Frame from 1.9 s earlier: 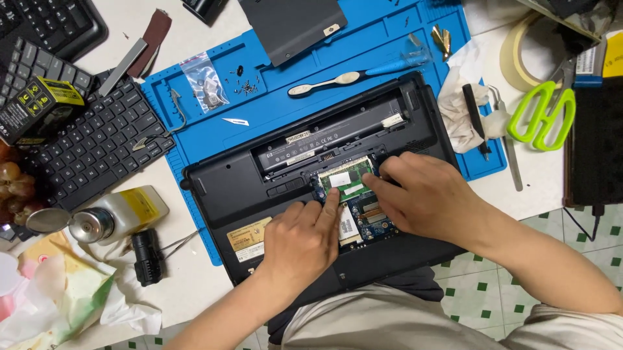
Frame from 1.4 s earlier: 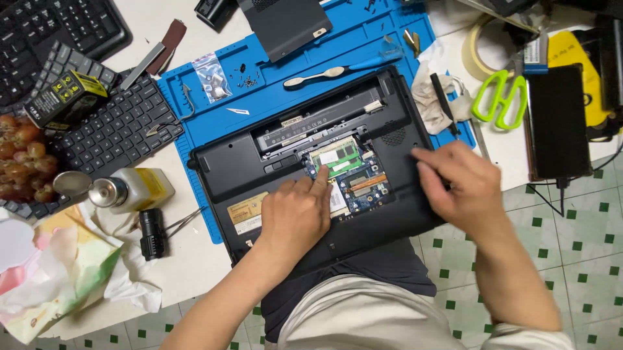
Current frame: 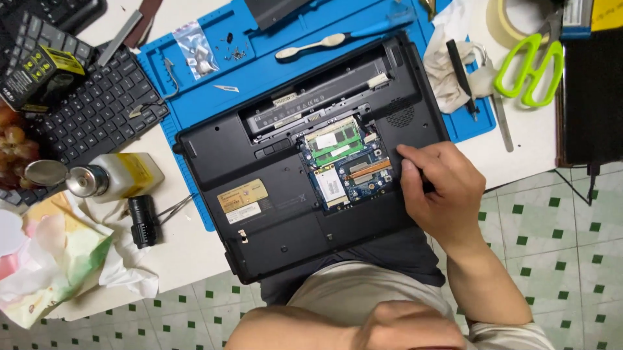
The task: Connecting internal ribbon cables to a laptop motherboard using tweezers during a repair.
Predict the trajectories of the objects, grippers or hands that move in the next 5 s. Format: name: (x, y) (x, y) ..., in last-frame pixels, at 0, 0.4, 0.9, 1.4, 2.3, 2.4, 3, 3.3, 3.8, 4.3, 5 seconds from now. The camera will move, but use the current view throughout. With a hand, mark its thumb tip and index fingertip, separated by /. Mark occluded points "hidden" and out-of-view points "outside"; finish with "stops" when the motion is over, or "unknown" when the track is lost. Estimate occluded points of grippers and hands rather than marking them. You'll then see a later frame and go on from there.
left hand: (419, 328)/outside (485, 308)/(489, 322) (367, 149)/(355, 143) (369, 139)/(363, 136) (345, 134)/(350, 137) (344, 134)/(348, 137) (342, 131)/(346, 135) (361, 140)/(361, 138) (366, 144)/(367, 139) (364, 146)/(372, 141) (371, 139)/(377, 129)
right hand: (410, 158)/(400, 149) (406, 164)/(397, 156) (422, 156)/(407, 145) stops

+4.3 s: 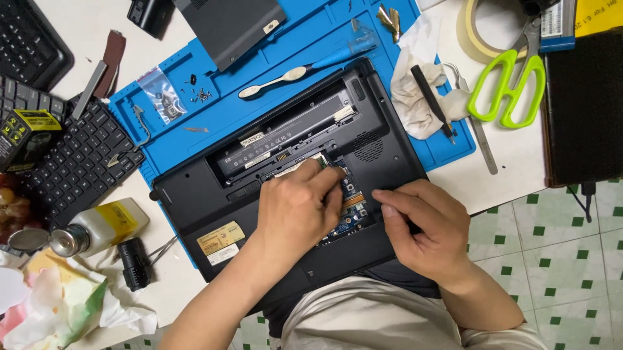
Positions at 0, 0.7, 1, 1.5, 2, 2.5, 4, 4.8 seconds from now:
left hand: (333, 186)/(341, 180) (339, 179)/(343, 170) (339, 180)/(337, 180) (316, 205)/(325, 197) (319, 168)/(335, 176) (333, 173)/(327, 185) (309, 184)/(334, 186) (339, 183)/(328, 179)

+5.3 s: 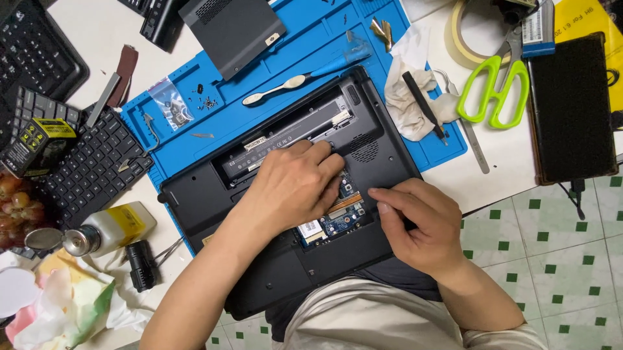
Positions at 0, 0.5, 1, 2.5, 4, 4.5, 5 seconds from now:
left hand: (337, 180)/(327, 176) (326, 179)/(325, 174) (328, 181)/(322, 178) (334, 176)/(326, 182) (332, 180)/(325, 183) (303, 210)/(304, 209) (301, 212)/(306, 215)
right hand: (386, 198)/(369, 188) (373, 191)/(360, 180) (334, 140)/(335, 140) (331, 122)/(323, 126) (337, 166)/(344, 167) (339, 175)/(345, 168) (340, 170)/(351, 166)

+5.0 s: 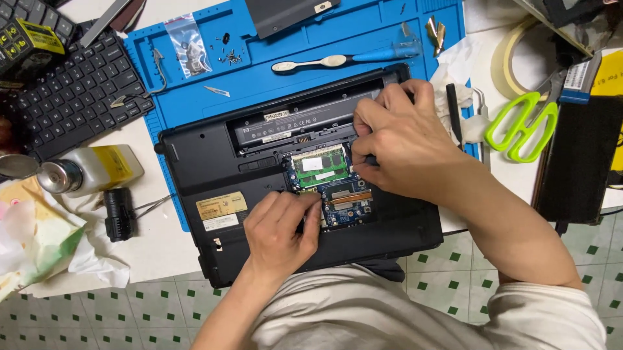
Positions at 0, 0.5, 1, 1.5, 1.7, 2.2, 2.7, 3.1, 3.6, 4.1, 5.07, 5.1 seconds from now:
curved metal tweezers: (485, 139) (485, 139) (485, 139) (485, 139) (485, 139) (485, 139) (485, 139) (485, 139) (485, 179) (483, 178) (406, 167) (405, 162)
left hand: (315, 199)/(319, 203) (315, 199)/(319, 199) (315, 203)/(318, 205) (328, 179)/(328, 163) (336, 167)/(338, 151) (337, 157)/(354, 151) (326, 142)/(341, 135) (270, 186)/(273, 172) (276, 217)/(278, 204) (299, 205)/(302, 200) (295, 159)/(301, 154) (294, 159)/(301, 155)
right hand: (357, 164)/(369, 163) (355, 164)/(368, 160) (359, 174)/(363, 160) (357, 163)/(369, 168) (363, 164)/(369, 158) (359, 171)/(365, 167) (550, 158)/(545, 156) (510, 211)/(510, 200) (486, 197)/(492, 200) (484, 195)/(494, 196) (426, 178)/(426, 175) (422, 173)/(424, 170)

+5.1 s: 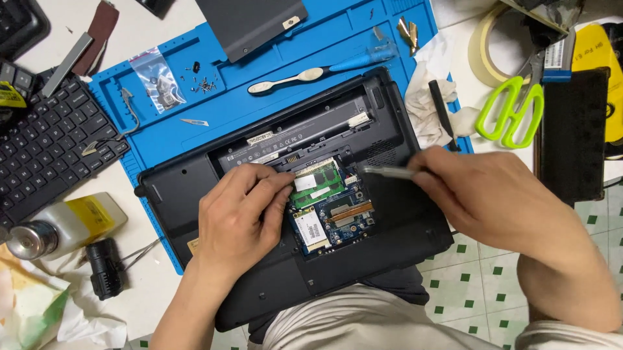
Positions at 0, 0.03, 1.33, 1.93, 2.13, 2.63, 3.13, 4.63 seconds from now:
curved metal tweezers: (401, 173) (399, 168) (392, 176) (392, 171) (391, 172) (387, 174) (388, 175) (421, 197)
left hand: (285, 183)/(291, 177) (285, 183)/(291, 177) (299, 188)/(304, 185) (296, 192)/(301, 189) (298, 191)/(303, 188) (339, 185)/(326, 162) (347, 188)/(340, 159) (349, 180)/(342, 178)
right hand: (424, 181)/(423, 177) (418, 176)/(420, 173) (407, 177)/(419, 177) (405, 166)/(418, 171) (410, 169)/(415, 176) (416, 168)/(413, 181) (413, 169)/(409, 183) (438, 203)/(431, 196)

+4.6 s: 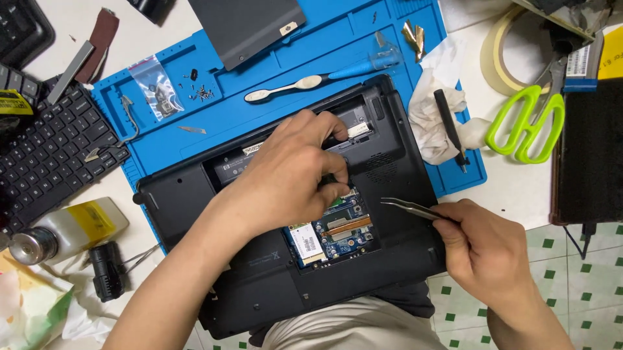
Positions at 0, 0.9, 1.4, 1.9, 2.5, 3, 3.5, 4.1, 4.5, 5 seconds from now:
curved metal tweezers: (424, 212) (427, 203) (426, 202) (427, 201) (429, 200) (429, 199) (429, 197) (401, 208) (392, 199) (428, 186)
left hand: (347, 193)/(340, 190) (346, 189)/(331, 187) (346, 191)/(332, 185) (346, 190)/(333, 182) (347, 190)/(340, 176) (346, 189)/(337, 173) (341, 178)/(340, 184) (339, 177)/(341, 179) (342, 177)/(342, 178) (321, 180)/(344, 181)
right hand: (443, 219)/(436, 211) (442, 214)/(438, 208) (442, 214)/(437, 210) (443, 214)/(439, 210) (444, 214)/(437, 210) (446, 213)/(438, 211) (447, 212)/(439, 212) (420, 214)/(411, 202) (438, 208)/(407, 196) (451, 193)/(444, 183)

